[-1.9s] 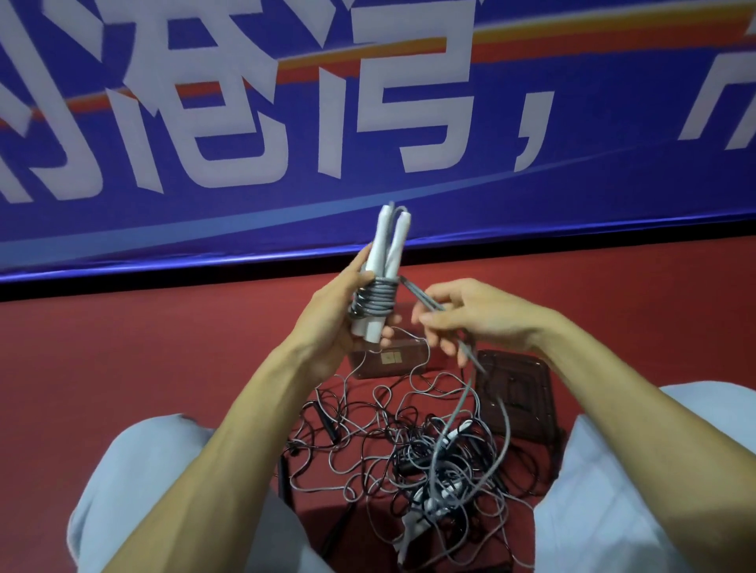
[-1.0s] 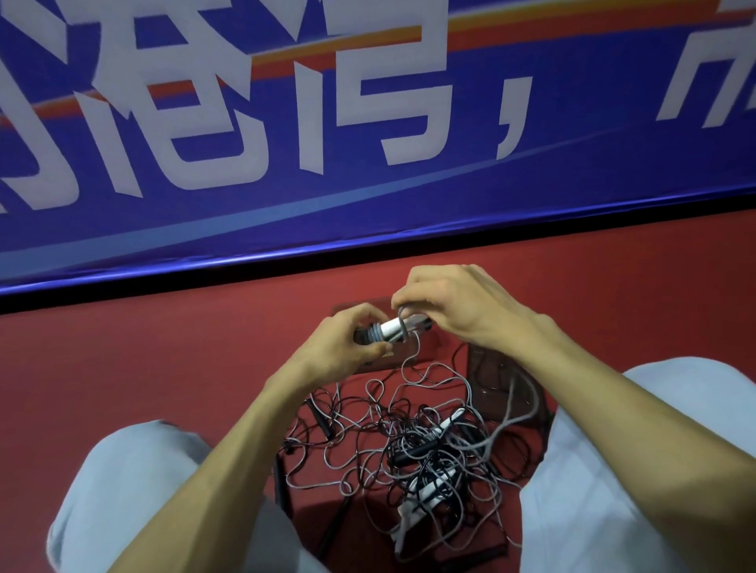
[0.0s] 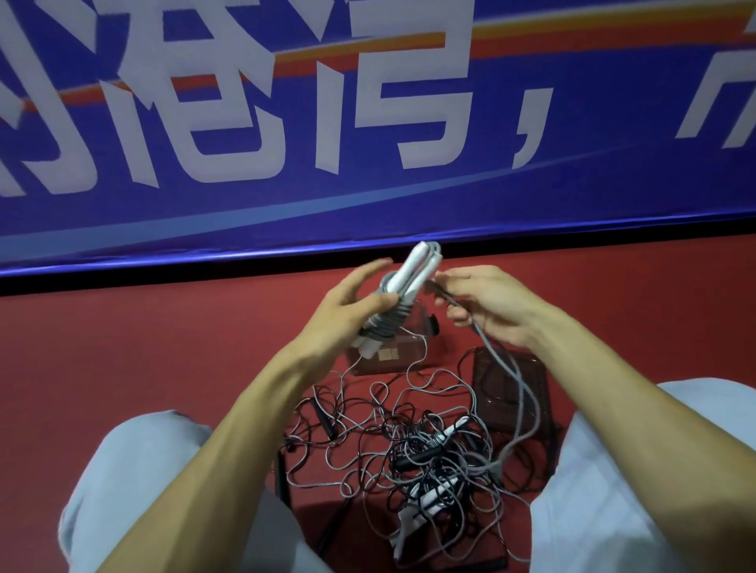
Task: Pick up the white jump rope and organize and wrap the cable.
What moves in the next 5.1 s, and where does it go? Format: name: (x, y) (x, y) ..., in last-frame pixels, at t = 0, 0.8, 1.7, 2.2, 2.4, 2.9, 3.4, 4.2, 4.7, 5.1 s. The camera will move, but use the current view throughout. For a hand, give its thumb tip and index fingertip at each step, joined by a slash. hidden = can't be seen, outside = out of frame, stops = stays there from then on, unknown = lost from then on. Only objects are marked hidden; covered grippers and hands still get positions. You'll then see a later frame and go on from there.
white jump rope with grey cable: (397, 301) (384, 312) (432, 325) (380, 302) (372, 311) (405, 350) (419, 332) (362, 308) (397, 351) (410, 354)
left hand: (396, 297)/(401, 261) (390, 330)/(378, 309) (431, 334)/(444, 326) (385, 290)/(398, 279) (383, 295)/(388, 295) (417, 367)/(412, 342) (437, 343)/(441, 333) (369, 281)/(373, 276) (412, 370)/(407, 358) (431, 364)/(425, 369)
right hand: (434, 284)/(426, 291) (414, 323)/(400, 327) (433, 276)/(441, 288) (429, 307)/(421, 309) (433, 320)/(427, 312) (412, 323)/(404, 321) (421, 294)/(422, 301) (424, 304)/(429, 313) (406, 340)/(401, 339) (410, 325)/(430, 317)

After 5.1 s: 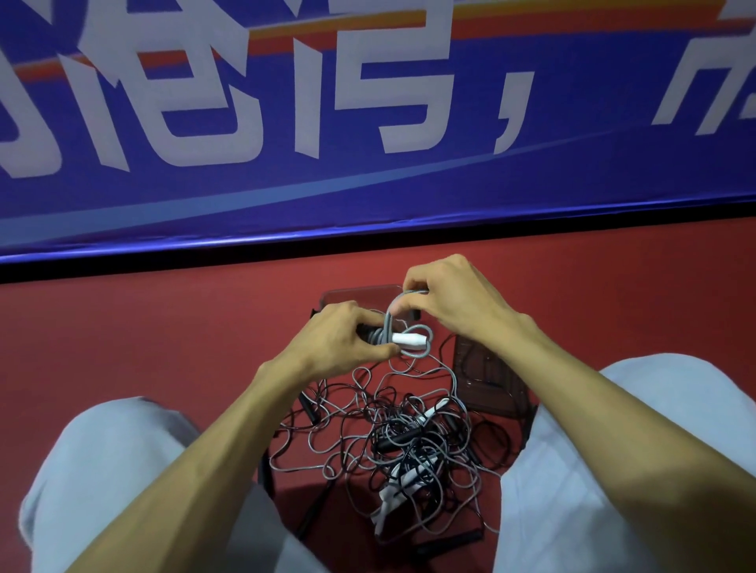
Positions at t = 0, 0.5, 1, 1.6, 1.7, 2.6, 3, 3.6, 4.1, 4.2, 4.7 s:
white jump rope with grey cable: (385, 337) (374, 306) (353, 295) (347, 296) (350, 299) (365, 309) (369, 314) (369, 325) (367, 330) stops
left hand: (405, 346)/(400, 351) (382, 300)/(390, 268) (353, 265)/(370, 273) (349, 261)/(359, 243) (352, 263)/(359, 250) (369, 274)/(384, 273) (374, 277)/(387, 284) (380, 290)/(391, 289) (392, 300)/(400, 292) (386, 300)/(391, 291) (381, 308)/(387, 301)
right hand: (384, 307)/(405, 300) (410, 276)/(402, 284) (383, 296)/(378, 293) (398, 282)/(398, 273) (396, 277)/(393, 269) (408, 248)/(403, 225) (411, 270)/(404, 260) (413, 287)/(414, 288) (403, 290)/(410, 288) (398, 295)/(396, 272) (403, 259)/(413, 265)

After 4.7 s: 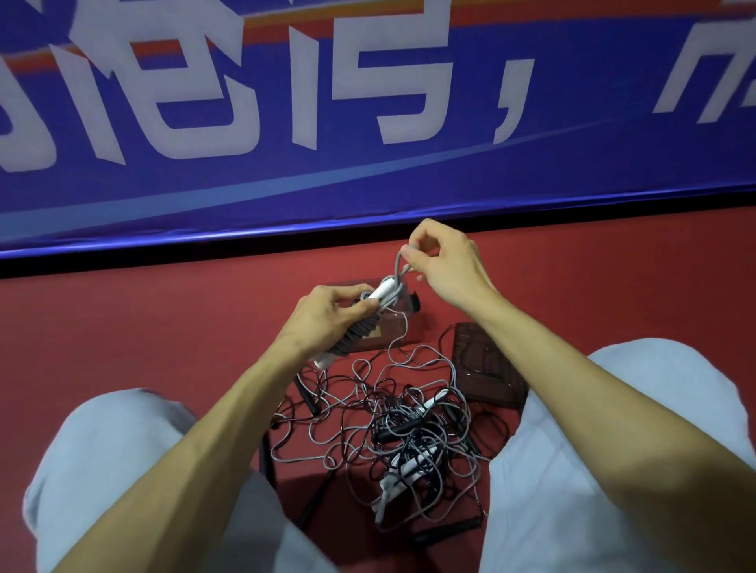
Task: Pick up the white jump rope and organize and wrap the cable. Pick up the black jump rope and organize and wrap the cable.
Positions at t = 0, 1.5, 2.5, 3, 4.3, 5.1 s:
white jump rope with grey cable: (360, 321) (221, 429) hidden hidden hidden hidden
black jump rope: (267, 461) (267, 461) (278, 352) (358, 248) (398, 285) (317, 242)
left hand: (379, 300)/(385, 292) (230, 428)/(225, 436) (286, 347)/(283, 348) (352, 262)/(354, 252) (413, 285)/(412, 279) (320, 227)/(320, 226)
right hand: (401, 250)/(411, 255) (265, 428)/(256, 432) (300, 328)/(283, 320) (377, 260)/(377, 248) (459, 187)/(456, 181) (371, 302)/(355, 298)

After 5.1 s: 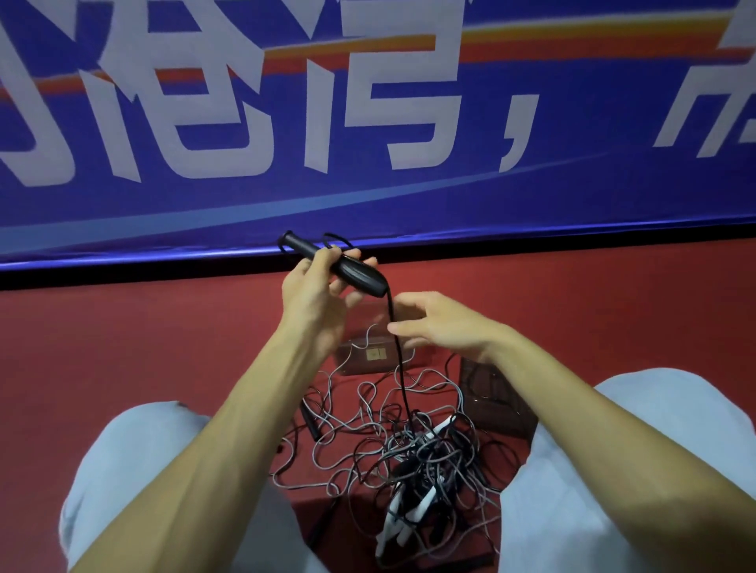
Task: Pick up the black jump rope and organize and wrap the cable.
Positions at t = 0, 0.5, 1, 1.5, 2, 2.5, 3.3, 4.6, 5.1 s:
black jump rope: (340, 266) (364, 304) (398, 308) (347, 264) (318, 265) (397, 325) (356, 264) (378, 322) (392, 302)
left hand: (342, 251)/(342, 250) (377, 301)/(378, 293) (411, 302)/(408, 302) (351, 246)/(351, 247) (319, 246)/(321, 250) (411, 329)/(414, 323) (359, 246)/(369, 250) (397, 314)/(392, 317) (408, 291)/(410, 286)
right hand: (389, 326)/(373, 321) (430, 263)/(426, 250) (468, 228)/(466, 222) (422, 301)/(397, 293) (403, 294)/(392, 287) (443, 245)/(435, 235) (406, 316)/(385, 305) (434, 250)/(436, 245) (435, 237)/(433, 230)

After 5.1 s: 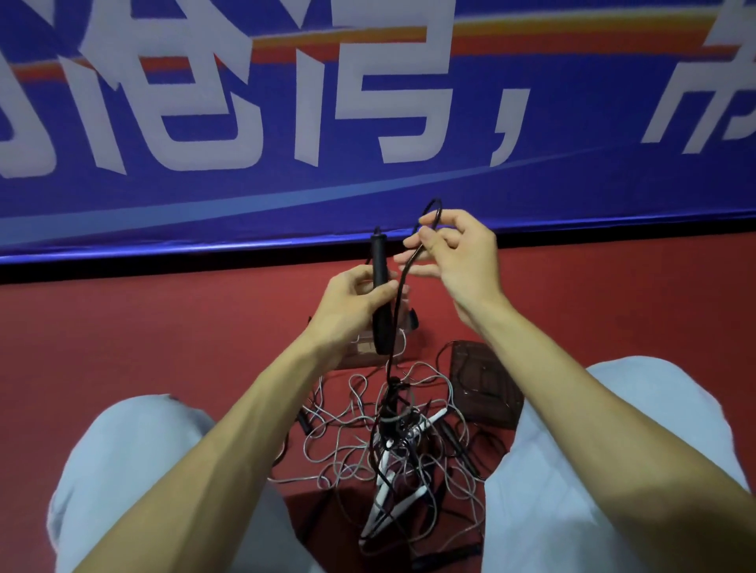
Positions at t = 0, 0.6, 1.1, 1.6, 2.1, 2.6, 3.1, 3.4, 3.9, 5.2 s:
black jump rope: (382, 295) (352, 267) (315, 243) (311, 247) (312, 248) (323, 247) (316, 249) (354, 293) (392, 297) (358, 291)
left hand: (397, 284)/(399, 279) (362, 252)/(360, 251) (318, 222)/(317, 226) (316, 227)/(317, 230) (317, 228)/(317, 230) (329, 225)/(328, 225) (322, 232)/(322, 230) (370, 283)/(365, 273) (407, 298)/(408, 288) (381, 281)/(374, 272)
right hand: (424, 230)/(422, 222) (403, 313)/(380, 305) (396, 349)/(383, 343) (429, 336)/(405, 330) (440, 351)/(409, 356) (364, 365)/(369, 360) (372, 312)/(369, 305) (396, 263)/(396, 265) (438, 232)/(438, 235) (411, 254)/(412, 246)

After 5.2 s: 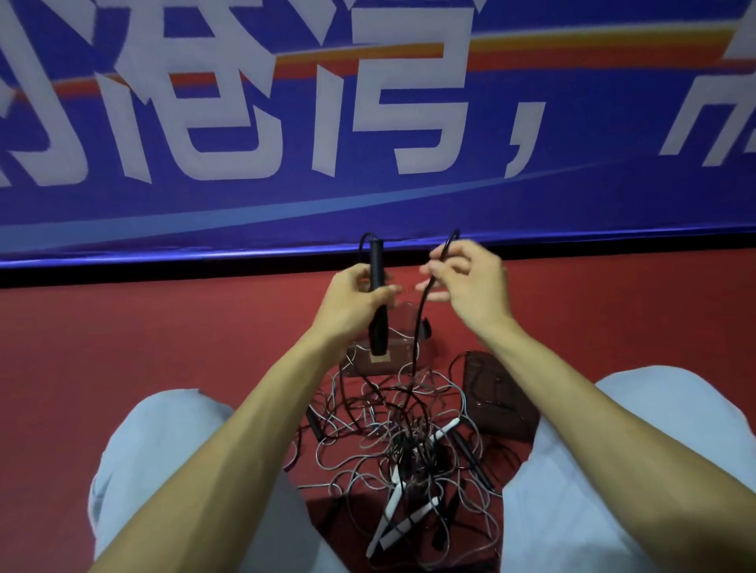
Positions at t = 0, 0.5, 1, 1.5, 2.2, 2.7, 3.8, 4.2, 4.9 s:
black jump rope: (378, 298) (408, 314) (366, 258) (350, 262) (403, 308) (364, 261) (410, 312) (385, 274) (396, 324)
left hand: (400, 289)/(394, 280) (425, 314)/(422, 308) (376, 237)/(372, 234) (365, 246)/(358, 243) (421, 310)/(418, 300) (369, 243)/(363, 241) (427, 303)/(423, 302) (394, 254)/(393, 253) (414, 316)/(409, 314)
right hand: (431, 262)/(433, 254) (460, 240)/(460, 240) (410, 345)/(391, 343) (407, 298)/(405, 293) (455, 234)/(453, 236) (406, 334)/(389, 322) (458, 231)/(458, 230) (420, 339)/(403, 337) (432, 264)/(435, 262)

